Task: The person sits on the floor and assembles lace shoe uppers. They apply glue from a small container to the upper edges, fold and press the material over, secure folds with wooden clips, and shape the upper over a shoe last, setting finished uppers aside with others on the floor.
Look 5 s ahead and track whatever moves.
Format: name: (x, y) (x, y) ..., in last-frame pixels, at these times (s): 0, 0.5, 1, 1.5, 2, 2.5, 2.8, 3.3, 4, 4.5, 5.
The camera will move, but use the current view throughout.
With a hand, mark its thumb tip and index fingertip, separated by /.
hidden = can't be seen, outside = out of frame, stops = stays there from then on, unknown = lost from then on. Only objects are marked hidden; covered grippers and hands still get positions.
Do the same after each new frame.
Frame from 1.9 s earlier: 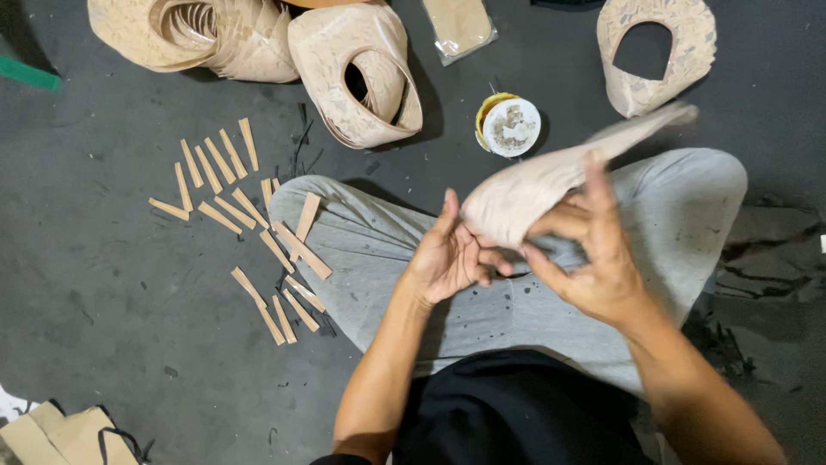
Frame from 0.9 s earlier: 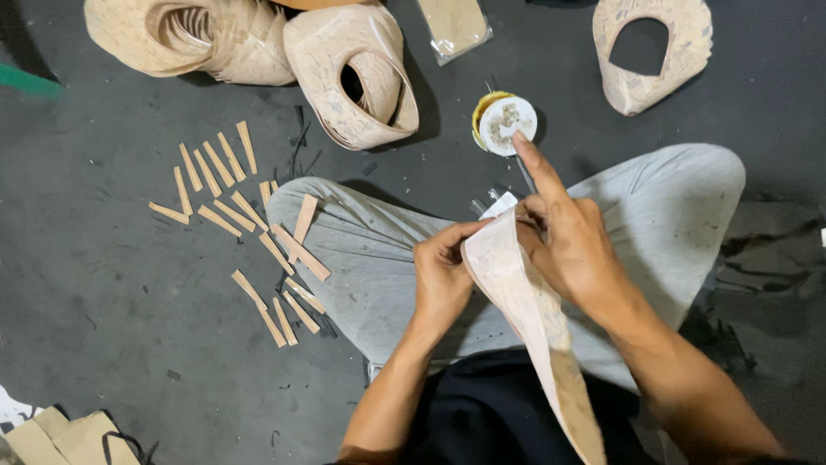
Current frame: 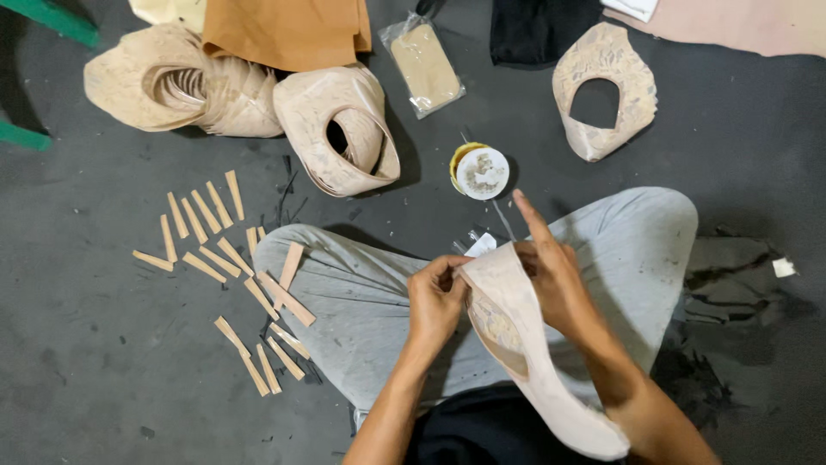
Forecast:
beige lace shoe upper: (527, 342) (516, 333) (542, 340) (475, 163) (652, 20) (604, 86) stops
beige lace shoe upper: (336, 124) (336, 124) (336, 124) (336, 124) (336, 124) (336, 124) (338, 119) (399, 193) (138, 389) (348, 259) (427, 244)
narrow tan strip: (285, 298) (285, 298) (285, 298) (285, 298) (285, 298) (285, 298) (285, 298) (285, 298) (291, 290) (472, 219) (553, 230)
left hand: (469, 273)/(476, 262) (461, 275)/(473, 255) (456, 277)/(464, 261) (468, 264)/(483, 249) (429, 255)/(443, 241) (380, 203)/(353, 185) (369, 206)/(336, 189) (389, 256)/(363, 226) (105, 432)/(70, 420) (287, 311)/(283, 268) (438, 261)/(429, 238)
right hand: (507, 269)/(522, 198) (500, 268)/(521, 194) (506, 267)/(527, 197) (520, 280)/(523, 274) (597, 61)/(598, 58) (407, 168)/(388, 125) (361, 156)/(340, 129) (376, 213)/(389, 125) (278, 301)/(233, 264) (450, 238)/(455, 183) (544, 240)/(580, 165)

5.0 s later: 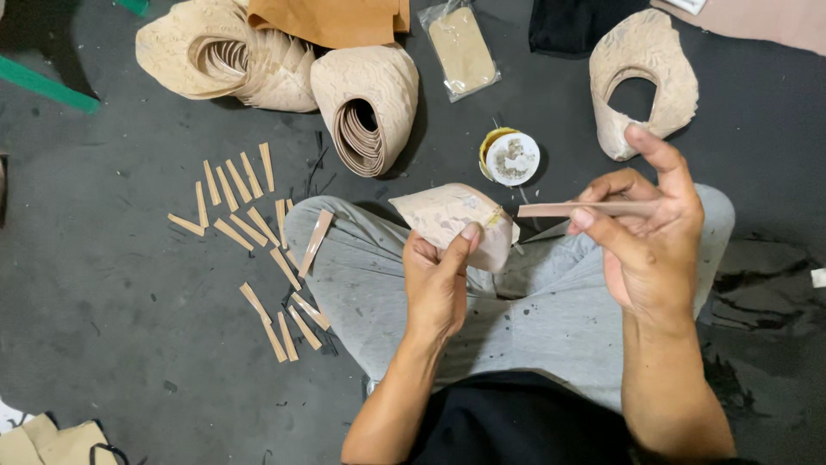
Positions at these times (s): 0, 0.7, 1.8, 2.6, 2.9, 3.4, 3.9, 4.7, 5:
beige lace shoe upper: (454, 222) (443, 224) (446, 228) (443, 230) (442, 228) (438, 235) (435, 225) (430, 218) (426, 218)
narrow tan strip: (587, 209) (561, 161) (522, 170) (519, 177) (518, 180) (530, 204) (497, 186) (471, 178) (473, 187)
left hand: (471, 231)/(463, 208) (459, 237)/(455, 219) (453, 238)/(452, 226) (470, 241)/(457, 222) (469, 239)/(455, 224) (471, 248)/(456, 235) (466, 249)/(444, 218) (455, 229)/(440, 215) (461, 240)/(451, 220)
right hand: (581, 213)/(624, 139) (536, 181)/(626, 82) (497, 193)/(567, 91) (495, 199)/(557, 97) (492, 201)/(555, 99) (496, 213)/(601, 104) (469, 199)/(532, 70) (501, 190)/(542, 101) (475, 226)/(512, 123)

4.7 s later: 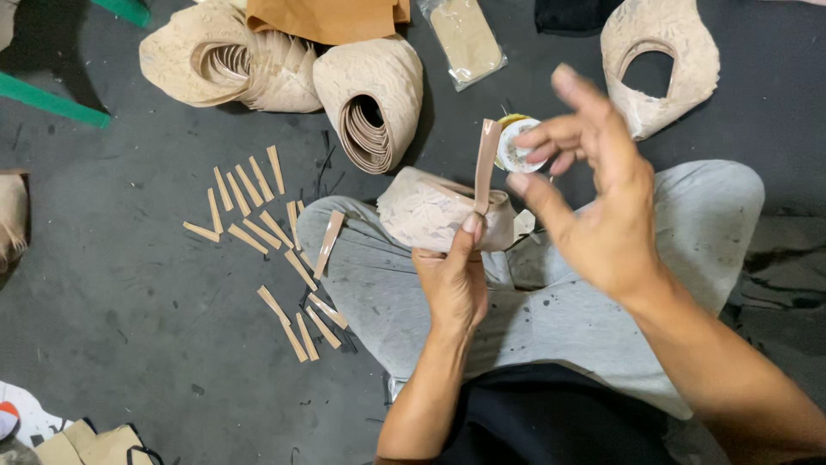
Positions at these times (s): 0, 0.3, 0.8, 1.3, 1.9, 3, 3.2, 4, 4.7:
beige lace shoe upper: (445, 212) (442, 212) (442, 191) (604, 59) (584, 142) (555, 324) (561, 329) (537, 343) (522, 336)
narrow tan strip: (485, 168) (489, 178) (469, 168) (501, 186) hidden (495, 210) (494, 212) (514, 238) (505, 222)
left hand: (472, 222)/(456, 207) (479, 232)/(467, 212) (459, 229)/(447, 198) (457, 226)/(491, 191) (475, 229)/(493, 218) (476, 236)/(481, 219) (484, 239)/(487, 222) (473, 245)/(494, 247) (495, 246)/(500, 252)
right hand: (519, 178)/(560, 81) (494, 217)/(529, 106) (547, 163)/(585, 129) (606, 139)/(627, 68) (576, 233)/(581, 183) (500, 220)/(473, 127) (503, 215)/(462, 129) (527, 263)/(471, 162) (511, 222)/(448, 133)

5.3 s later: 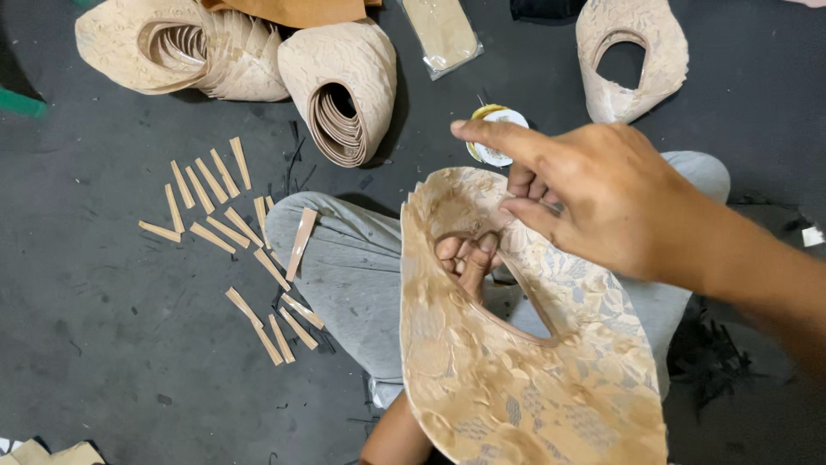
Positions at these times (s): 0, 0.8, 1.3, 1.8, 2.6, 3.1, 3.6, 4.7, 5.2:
beige lace shoe upper: (523, 329) (390, 331) (389, 306) (402, 292) (398, 359) (383, 359) (391, 342) (318, 260) (470, 241)
left hand: (486, 241)/(481, 247) (345, 319)/(349, 314) (351, 313)/(350, 308) (353, 311)/(355, 307) (360, 322)/(355, 316) (357, 320)/(350, 314) (360, 320)/(353, 313) (339, 275)/(349, 259) (393, 291)/(405, 278)
right hand: (511, 204)/(462, 126) (356, 299)/(342, 277) (347, 296)/(342, 279) (332, 311)/(336, 290) (351, 334)/(340, 321) (354, 337)/(332, 318) (362, 332)/(347, 309) (402, 306)/(368, 305) (492, 281)/(493, 266)

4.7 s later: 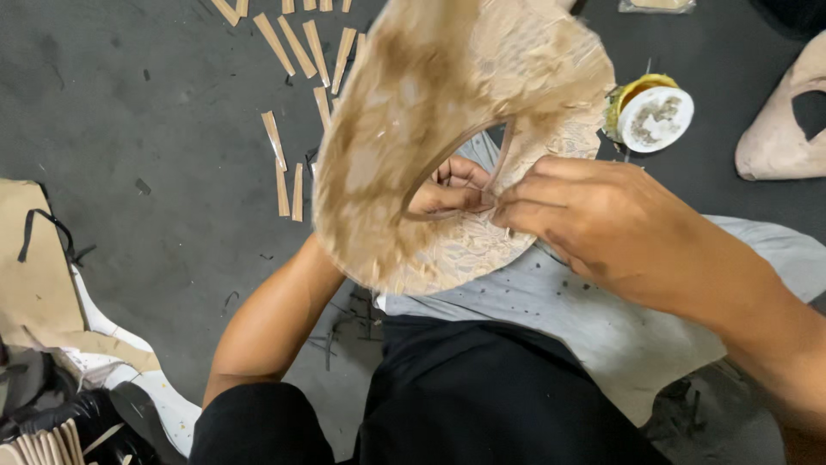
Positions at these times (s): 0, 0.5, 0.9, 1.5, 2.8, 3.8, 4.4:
beige lace shoe upper: (458, 142) (617, 203) (658, 258) (669, 260) (508, 316) (557, 337) (598, 167)
left hand: (456, 170)/(472, 159) (508, 219)/(522, 212) (521, 232)/(522, 224) (528, 248)/(545, 227) (540, 214)/(536, 196) (556, 221)/(557, 195) (597, 209)/(601, 210)
right hand: (539, 242)/(507, 222) (600, 262)/(612, 248) (598, 262)/(603, 246) (602, 264)/(596, 246) (603, 222)/(632, 141) (624, 202)/(660, 118) (694, 243)/(790, 146)

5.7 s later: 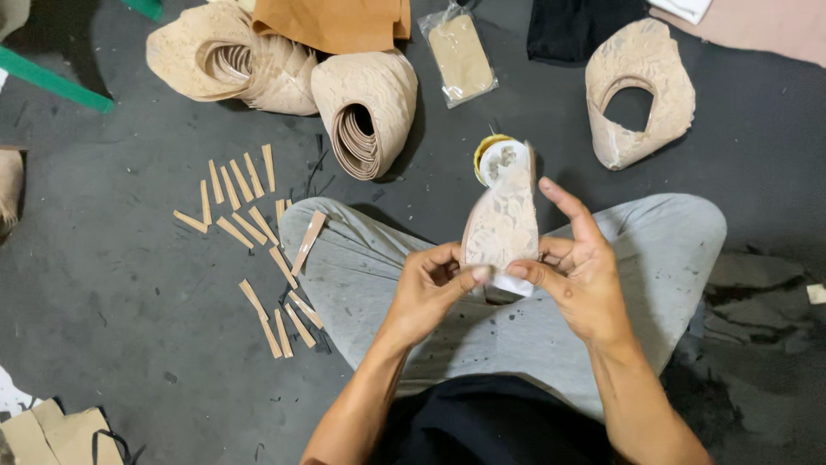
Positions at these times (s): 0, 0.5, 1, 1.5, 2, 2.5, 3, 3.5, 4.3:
beige lace shoe upper: (503, 226) (508, 205) outside (631, 95) stops
nested stack of lace shoe uppers: (365, 114) (365, 114) (365, 114) (365, 114) (354, 100) (345, 95) (346, 93) (356, 105) (370, 105)
beige lace shoe upper: hidden hidden hidden (365, 82) (365, 82) (356, 82) (361, 89) (396, 62) outside
left hand: (485, 272)/(482, 274) (486, 244)/(494, 245) (399, 256)/(393, 228) (319, 264)/(314, 245) (326, 291)/(328, 276) (368, 185)/(362, 165) (329, 131)/(339, 125) (339, 149)/(336, 151) (347, 139)/(336, 144)
right hand: (510, 268)/(543, 187) (524, 243)/(570, 166) (711, 18)/outside (505, 121)/(493, 88) (352, 162)/(318, 142) (342, 132)/(310, 103) (346, 114)/(319, 79) (375, 61)/(364, 29) outside

